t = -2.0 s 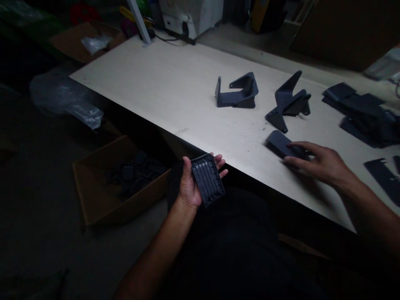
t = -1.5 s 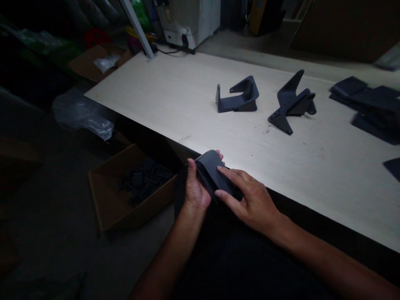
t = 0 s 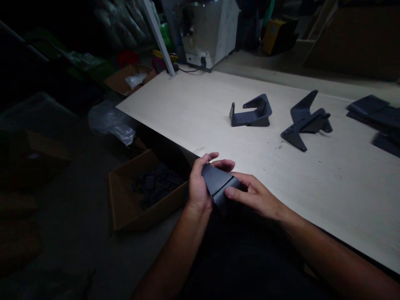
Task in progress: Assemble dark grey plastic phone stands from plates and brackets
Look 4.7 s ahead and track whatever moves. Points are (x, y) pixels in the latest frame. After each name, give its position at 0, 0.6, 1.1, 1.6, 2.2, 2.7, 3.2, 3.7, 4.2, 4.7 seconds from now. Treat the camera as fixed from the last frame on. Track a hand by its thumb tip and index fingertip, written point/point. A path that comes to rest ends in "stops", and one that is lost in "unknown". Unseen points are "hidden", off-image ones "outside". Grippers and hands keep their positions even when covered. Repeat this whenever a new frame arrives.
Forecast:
dark grey ribbed stand bracket: (214, 181) (214, 170) (216, 149) (205, 153) (208, 146) (214, 150) (214, 150) (205, 155) (206, 157) (206, 159)
dark grey keyhole plate: (225, 197) (229, 187) (237, 162) (225, 151) (217, 139) (221, 160) (222, 159) (217, 170) (214, 169) (224, 164)
left hand: (209, 155)/(218, 156) (206, 136)/(209, 145) (209, 123)/(216, 131) (208, 139)/(207, 149) (199, 135)/(206, 143) (212, 136)/(214, 137) (207, 135)/(210, 135) (203, 146)/(207, 147) (198, 141)/(202, 142) (199, 148)/(206, 155)
right hand: (226, 191)/(220, 189) (230, 178)/(225, 174) (248, 144)/(252, 167) (228, 126)/(235, 142) (219, 140)/(217, 148) (221, 149)/(215, 156) (209, 167)/(210, 141) (222, 157)/(220, 171) (220, 155)/(216, 168) (225, 145)/(228, 162)

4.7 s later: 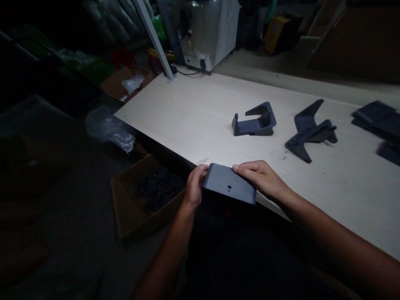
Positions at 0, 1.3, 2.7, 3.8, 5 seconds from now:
dark grey ribbed stand bracket: (211, 178) (223, 188) hidden hidden hidden
dark grey keyhole plate: (230, 184) (231, 199) hidden hidden hidden
dark grey ribbed stand bracket: (310, 137) (310, 137) (310, 137) (304, 132) (228, 175)
left hand: (204, 166)/(211, 171) (219, 169)/(222, 169) (162, 211)/(162, 208) (211, 173)/(214, 175) (238, 173)/(234, 171)
right hand: (231, 168)/(235, 182) (228, 198)/(223, 190) (246, 177)/(245, 177) (307, 156)/(300, 149) outside

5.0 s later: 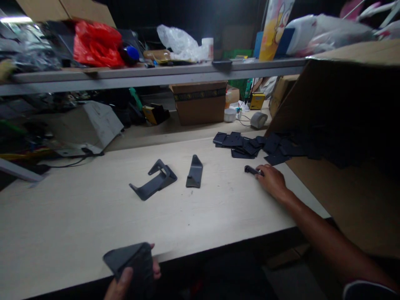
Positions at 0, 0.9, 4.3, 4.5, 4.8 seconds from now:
dark grey ribbed stand bracket: (132, 267) (152, 269) hidden hidden outside
dark grey keyhole plate: (253, 171) (225, 189) outside outside outside
left hand: (133, 261)/(147, 250) (113, 260)/(151, 235) unknown
right hand: (258, 175)/(256, 170) (228, 198)/(227, 185) (169, 275)/(187, 262) (173, 262)/(184, 253) (192, 233)/(194, 235)

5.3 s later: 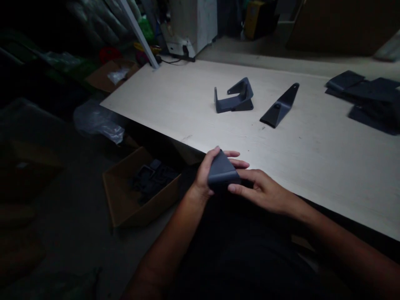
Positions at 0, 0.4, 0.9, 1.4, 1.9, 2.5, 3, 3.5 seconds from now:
dark grey ribbed stand bracket: (221, 168) (224, 170) (209, 166) (211, 170) (204, 169) (189, 171) (193, 168) (202, 174)
dark grey keyhole plate: (224, 184) (230, 183) (220, 181) (219, 181) (222, 178) (202, 157) (198, 185) (210, 186)
left hand: (218, 148)/(231, 157) (221, 155)/(227, 159) (208, 156)/(212, 157) (204, 156)/(212, 158) (199, 159)/(204, 162) (183, 161)/(189, 167) (192, 154)/(207, 156) (194, 159)/(199, 157)
right hand: (232, 187)/(226, 183) (226, 182)/(225, 183) (229, 177)/(222, 179) (214, 176)/(210, 165) (223, 166)/(226, 179) (229, 151)/(231, 155) (207, 187)/(204, 187) (207, 185)/(205, 174)

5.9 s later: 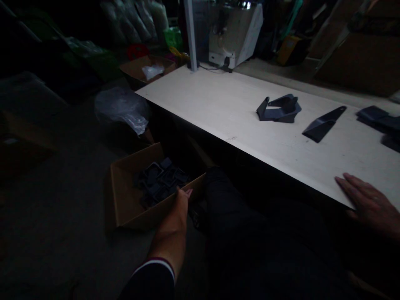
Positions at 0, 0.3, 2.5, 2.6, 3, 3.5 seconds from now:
right hand: (342, 209)/(340, 180) (345, 208)/(340, 178) outside outside outside outside

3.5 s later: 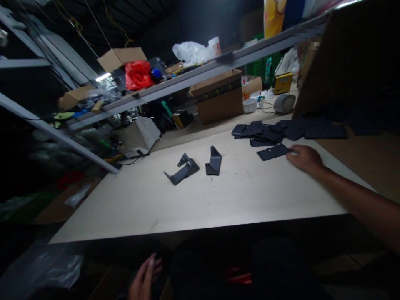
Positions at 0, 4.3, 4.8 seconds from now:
dark grey keyhole plate: (273, 152) (269, 162) (260, 161)
right hand: (288, 154)/(288, 149) (268, 165)/(280, 169) (258, 168)/(264, 159)

